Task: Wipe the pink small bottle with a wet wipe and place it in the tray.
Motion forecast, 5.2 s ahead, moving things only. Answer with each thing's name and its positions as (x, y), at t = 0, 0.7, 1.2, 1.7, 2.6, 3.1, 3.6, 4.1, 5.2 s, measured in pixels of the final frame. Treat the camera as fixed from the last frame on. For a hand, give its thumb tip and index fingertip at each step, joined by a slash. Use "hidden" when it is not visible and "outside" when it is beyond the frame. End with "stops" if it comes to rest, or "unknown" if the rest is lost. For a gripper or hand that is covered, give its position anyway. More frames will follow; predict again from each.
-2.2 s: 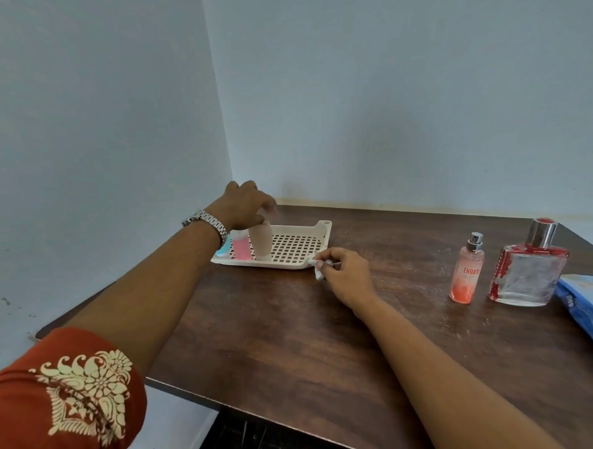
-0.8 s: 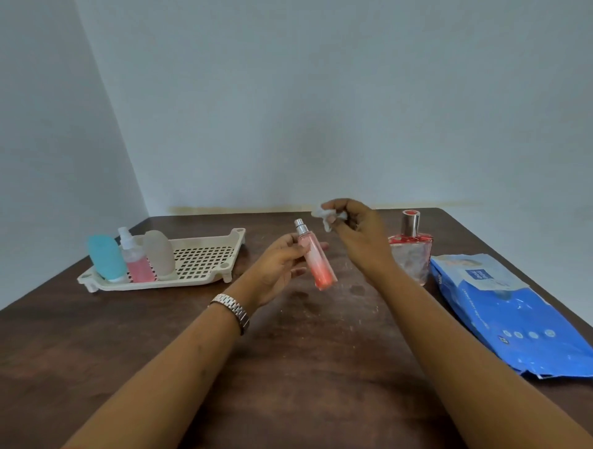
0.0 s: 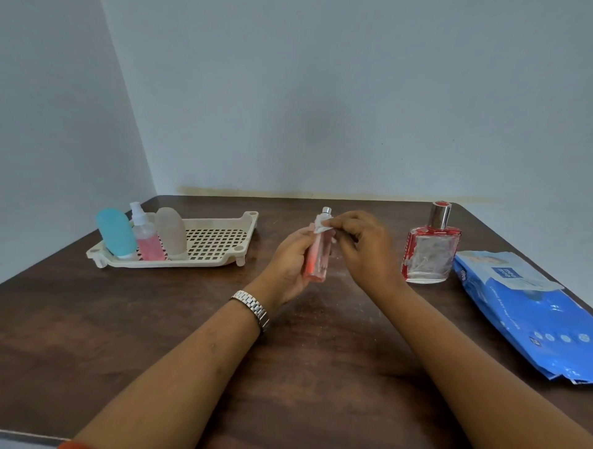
small pink perfume bottle with silver nozzle: (320, 247) (321, 249) (318, 250) (309, 244) (312, 244) (306, 241) (293, 235) (316, 249) (320, 245)
crumpled white wet wipe: (322, 224) (325, 225) (320, 236) (304, 245) (317, 236) (305, 244) (290, 257) (323, 231) (328, 223)
left hand: (320, 230)/(333, 229) (322, 229)/(336, 230) (317, 231)/(333, 232) (306, 226)/(321, 226) (303, 222)/(322, 226) (297, 220)/(318, 223) (283, 213)/(304, 217) (319, 216)/(333, 233) (332, 219)/(341, 229)
right hand: (335, 230)/(325, 219) (342, 233)/(330, 221) (334, 242)/(322, 230) (320, 251)/(307, 240) (329, 239)/(317, 230) (317, 248)/(304, 241) (301, 262)/(286, 255) (328, 236)/(319, 223) (334, 226)/(328, 209)

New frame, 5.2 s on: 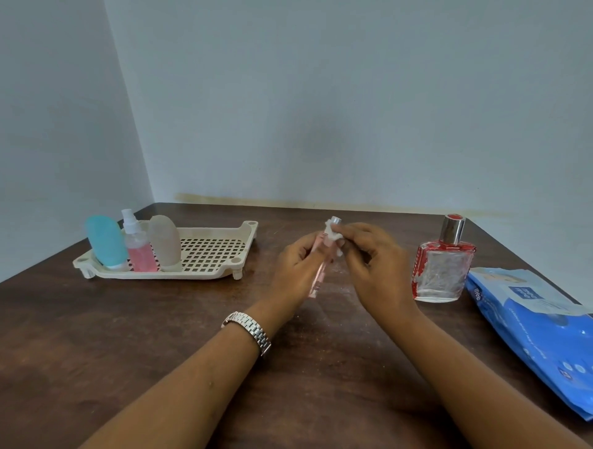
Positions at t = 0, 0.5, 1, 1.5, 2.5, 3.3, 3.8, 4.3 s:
small pink perfume bottle with silver nozzle: (323, 259) (328, 257) (354, 280) (334, 268) (348, 282) (340, 276) (343, 276) (339, 273)
crumpled white wet wipe: (333, 235) (339, 236) (349, 245) (360, 253) (374, 250) (358, 267) stops
left hand: (337, 231)/(347, 242) (344, 260)/(332, 239) (358, 272)/(348, 261) (350, 273)/(338, 251) (372, 262)/(361, 283) (363, 274)/(340, 292) (363, 273)/(341, 287) (359, 269)/(340, 289)
right hand: (339, 239)/(332, 221) (342, 236)/(335, 238) (360, 254)/(359, 279) (361, 233)/(352, 257) (379, 216)/(371, 262) (355, 236)/(366, 274) (353, 233)/(362, 276) (357, 230)/(359, 278)

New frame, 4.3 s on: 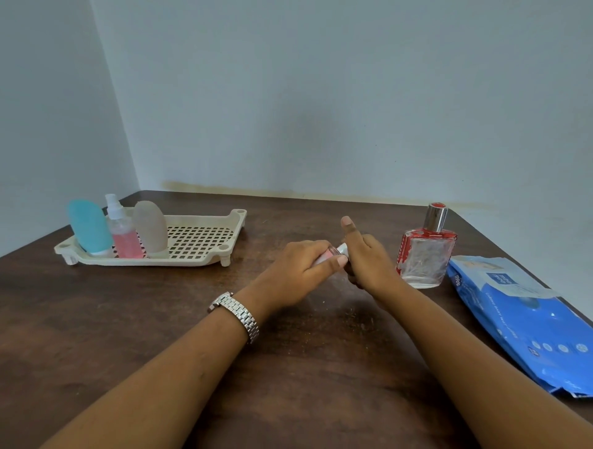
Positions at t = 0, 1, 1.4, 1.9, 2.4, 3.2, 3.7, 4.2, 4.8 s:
small pink perfume bottle with silver nozzle: (325, 258) (306, 259) (296, 255) (309, 253) (290, 244) (284, 239) (284, 235) (275, 227) (295, 238)
crumpled white wet wipe: (343, 250) (343, 237) (291, 243) (306, 238) (293, 266) (284, 261) (301, 255) (294, 263) (308, 241)
left hand: (345, 255)/(326, 274) (309, 225)/(327, 254) (293, 220)/(318, 235) (305, 220)/(324, 238) (279, 215)/(302, 231) (270, 209)/(295, 226) (268, 203)/(294, 220) (258, 199)/(284, 214) (285, 205)/(312, 219)
right hand: (344, 217)/(345, 264) (321, 228)/(333, 232) (300, 252)/(290, 216) (318, 236)/(304, 220) (303, 259)/(285, 251) (296, 259)/(280, 250) (302, 247)/(291, 242) (293, 253)/(289, 251) (304, 238)/(302, 223)

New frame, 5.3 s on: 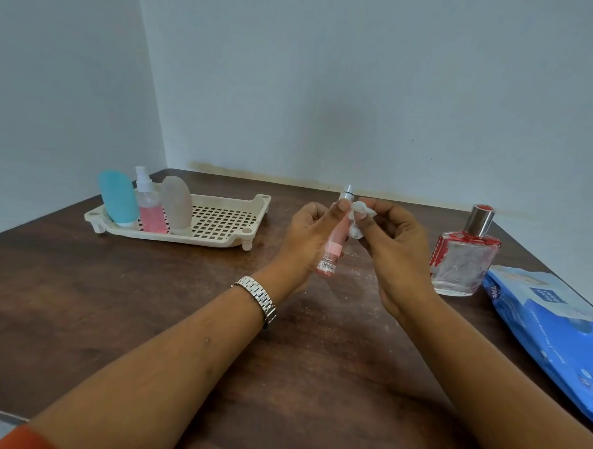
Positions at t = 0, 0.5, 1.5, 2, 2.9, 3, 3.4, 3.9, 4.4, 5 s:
small pink perfume bottle with silver nozzle: (336, 235) (336, 240) (328, 237) (322, 236) (329, 244) (336, 248) (317, 237) (321, 244) (327, 249) (307, 231)
crumpled white wet wipe: (359, 218) (353, 228) (345, 240) (318, 237) (338, 243) (352, 237) (319, 246) (327, 251) (341, 254) (322, 253)
left hand: (350, 203)/(342, 214) (357, 207)/(334, 226) (331, 197)/(346, 219) (319, 196)/(336, 219) (328, 206)/(344, 227) (336, 208)/(353, 232) (308, 200)/(327, 222) (314, 205)/(332, 228) (319, 209)/(337, 228) (293, 205)/(307, 221)
right hand: (359, 208)/(358, 199) (353, 212)/(354, 208) (343, 226)/(338, 219) (329, 238)/(320, 228) (339, 233)/(332, 225) (350, 224)/(346, 214) (317, 245)/(313, 234) (324, 241)/(319, 233) (336, 234)/(333, 223) (308, 255)/(312, 230)

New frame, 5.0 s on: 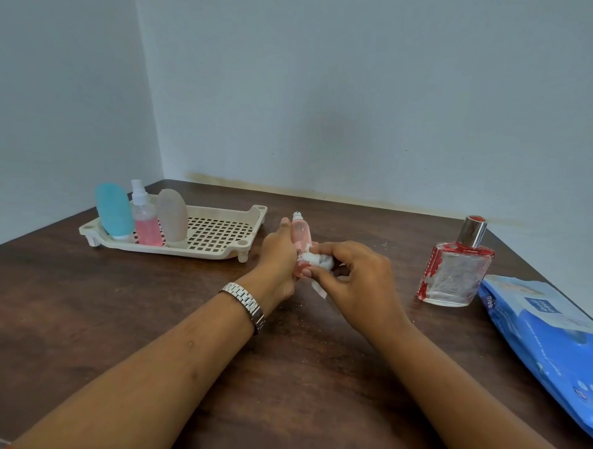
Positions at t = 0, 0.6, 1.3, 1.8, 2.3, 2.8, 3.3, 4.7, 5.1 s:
small pink perfume bottle with silver nozzle: (302, 243) (298, 241) (300, 241) (309, 243) (322, 254) (305, 240) (316, 246) (327, 251) (327, 250)
crumpled white wet wipe: (317, 266) (321, 271) (320, 271) (316, 235) (333, 234) (307, 260) (327, 231) (337, 233) (345, 237)
left hand: (288, 216)/(302, 232) (279, 213)/(298, 227) (295, 199)/(299, 221) (302, 204)/(312, 216) (325, 215)/(335, 228) (298, 202)/(306, 211) (309, 209)/(325, 220) (326, 216)/(343, 228) (326, 210)/(346, 225)
right hand: (303, 268)/(307, 242) (307, 261)/(312, 253) (317, 261)/(315, 253) (299, 282)/(311, 227) (337, 241)/(329, 230) (316, 260)/(300, 247) (325, 241)/(319, 221) (309, 291)/(323, 215) (310, 287)/(330, 234)

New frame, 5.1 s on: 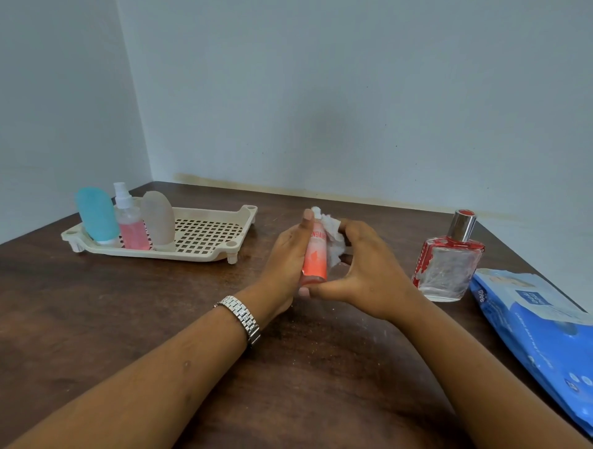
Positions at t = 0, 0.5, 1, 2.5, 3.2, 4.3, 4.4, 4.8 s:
small pink perfume bottle with silver nozzle: (316, 249) (301, 232) (296, 231) (307, 231) (313, 222) (323, 220) stops
crumpled white wet wipe: (334, 235) (311, 229) (310, 247) (331, 242) (358, 231) (365, 234) (364, 234) (362, 243)
left hand: (314, 209)/(335, 223) (285, 199)/(313, 214) (281, 198)/(301, 210) (296, 203)/(310, 214) (316, 212)/(318, 218) (331, 226)/(314, 213) (332, 230)/(318, 213) (328, 234)/(318, 217)
right hand: (300, 287)/(319, 233) (291, 269)/(299, 230) (300, 260)/(300, 220) (304, 262)/(314, 241) (344, 224)/(349, 216) (353, 224)/(358, 220) (352, 229)/(354, 218) (349, 231)/(353, 229)

